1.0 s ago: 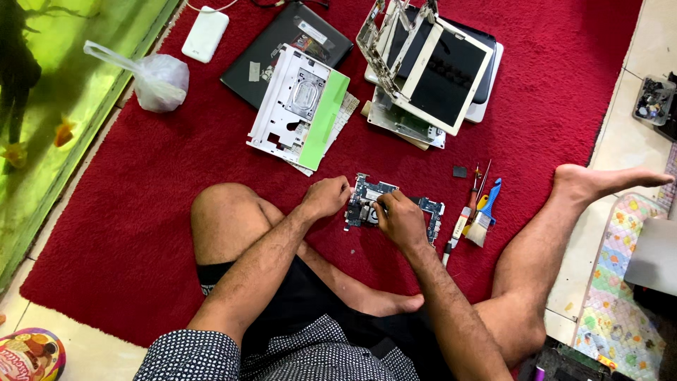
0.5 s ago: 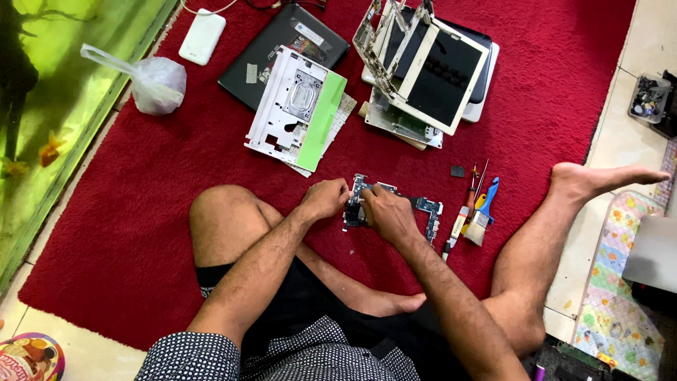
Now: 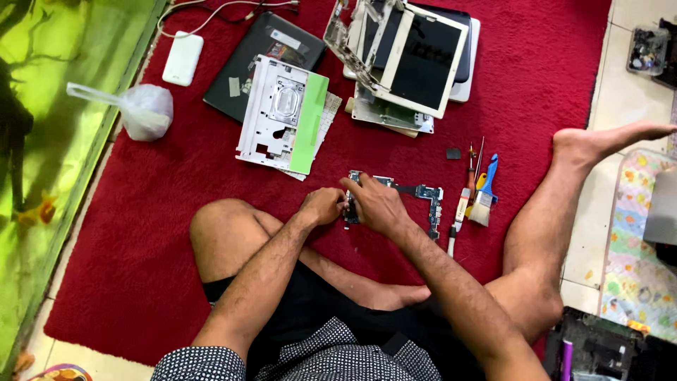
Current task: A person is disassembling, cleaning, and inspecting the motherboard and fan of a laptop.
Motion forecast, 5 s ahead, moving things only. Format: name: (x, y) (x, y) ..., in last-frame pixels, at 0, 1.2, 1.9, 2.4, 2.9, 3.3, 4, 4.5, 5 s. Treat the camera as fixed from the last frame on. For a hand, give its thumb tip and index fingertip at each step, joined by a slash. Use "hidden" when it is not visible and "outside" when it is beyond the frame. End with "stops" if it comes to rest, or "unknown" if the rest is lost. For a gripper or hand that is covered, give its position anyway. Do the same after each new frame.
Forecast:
small black and silver screwdriver: (350, 195) (355, 193) (407, 212) (403, 214) (388, 215) (380, 214) hidden hidden hidden
left hand: (345, 205)/(345, 204) (349, 205)/(348, 205) (361, 208)/(363, 205) (363, 215)/(363, 211) (350, 228)/(362, 207) (349, 226)/(364, 211) (335, 176)/(339, 164) (313, 161)/(314, 153) (326, 171)/(328, 162)
right hand: (354, 197)/(343, 184) (363, 200)/(358, 189) (396, 212)/(397, 205) (394, 220)/(393, 211) (384, 218)/(384, 213) (378, 219)/(376, 215) (365, 216)/(359, 209) (365, 211)/(359, 210) (362, 211)/(365, 213)

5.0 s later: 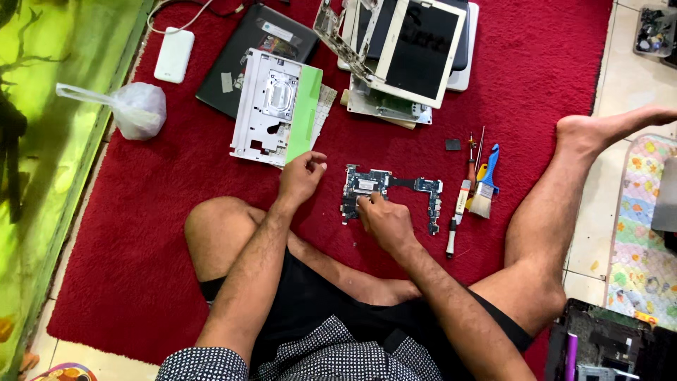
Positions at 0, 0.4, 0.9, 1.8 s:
left hand: (323, 167)/(325, 158) (341, 185)/(344, 176) (341, 185)/(344, 176) (372, 78)/(368, 86)
right hand: (359, 207)/(363, 208) (365, 208)/(354, 198) (368, 210)/(353, 193) (386, 208)/(396, 194)

